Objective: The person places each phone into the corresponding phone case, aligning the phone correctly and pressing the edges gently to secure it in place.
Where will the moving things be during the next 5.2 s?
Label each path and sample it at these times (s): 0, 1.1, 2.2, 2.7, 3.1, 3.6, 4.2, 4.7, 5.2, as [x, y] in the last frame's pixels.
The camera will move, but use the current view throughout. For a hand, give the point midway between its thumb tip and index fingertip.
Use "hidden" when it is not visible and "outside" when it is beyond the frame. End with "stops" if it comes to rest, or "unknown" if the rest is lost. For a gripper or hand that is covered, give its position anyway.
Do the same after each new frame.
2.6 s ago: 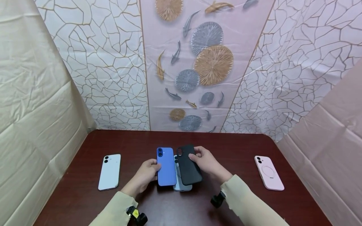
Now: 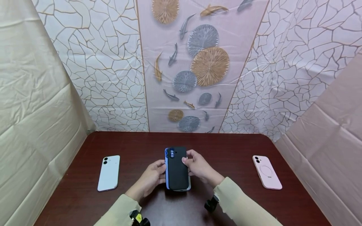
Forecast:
black phone case: [178, 168] [175, 171] [174, 174] [174, 173] [174, 174] [175, 174] [172, 177] stops

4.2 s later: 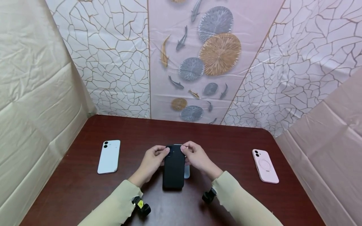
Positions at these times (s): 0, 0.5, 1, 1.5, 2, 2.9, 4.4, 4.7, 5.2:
black phone case: [174, 166] [174, 167] [174, 167] [175, 165] [176, 161] [180, 153] [175, 154] [172, 149] [171, 148]
left hand: [173, 147] [171, 149] [172, 149] [175, 154] [179, 159] [181, 164] [175, 159] [172, 155] [172, 153]
right hand: [185, 148] [183, 149] [184, 148] [186, 146] [189, 144] [194, 138] [186, 147] [180, 152] [181, 156]

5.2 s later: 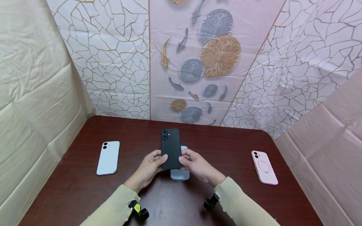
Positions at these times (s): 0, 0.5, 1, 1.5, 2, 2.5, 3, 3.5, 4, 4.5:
black phone case: [171, 149] [177, 154] [196, 161] [208, 166] stops
left hand: [172, 154] [179, 159] [195, 165] [206, 170] [206, 169] [206, 169] [207, 170] [207, 170] [206, 169] [169, 152]
right hand: [181, 157] [190, 152] [206, 151] [216, 158] [213, 159] [212, 160] [212, 160] [212, 160] [212, 160] [226, 149]

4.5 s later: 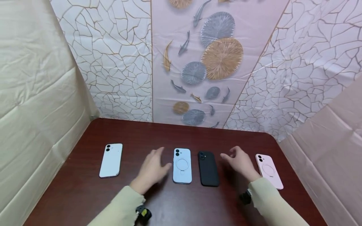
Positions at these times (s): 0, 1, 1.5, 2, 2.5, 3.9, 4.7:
white phone: [111, 160] [111, 159] [111, 160] [111, 160] [113, 161] [114, 160] [123, 159]
pink phone case with ring: [269, 171] [269, 171] [269, 171] [268, 171] [268, 172] [268, 168] [252, 161]
left hand: [171, 154] [116, 156] [116, 158] [117, 160] [116, 161] [117, 165] [124, 157]
right hand: [229, 152] [272, 162] [271, 164] [270, 165] [271, 165] [276, 160] [258, 153]

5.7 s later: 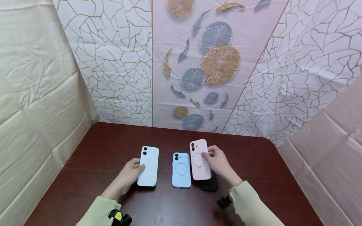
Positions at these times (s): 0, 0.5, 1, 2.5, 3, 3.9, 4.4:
white phone: [148, 166] [154, 169] [158, 170] [158, 170] hidden hidden hidden
pink phone case with ring: [200, 159] [182, 163] [173, 166] [168, 169] [167, 169] [166, 174] [167, 176]
left hand: [149, 163] [155, 166] [159, 166] [162, 164] [163, 163] [165, 167] [168, 168]
right hand: [207, 152] [189, 155] [181, 158] [179, 159] [178, 160] [176, 159] [179, 156]

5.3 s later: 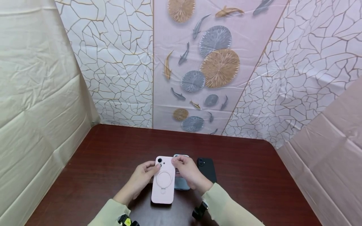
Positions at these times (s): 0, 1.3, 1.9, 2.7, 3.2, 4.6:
pink phone case with ring: [163, 180] [165, 180] [165, 179] [161, 171] [162, 171] [164, 159]
right hand: [174, 159] [175, 159] [175, 159] [171, 169] [172, 168] [172, 165]

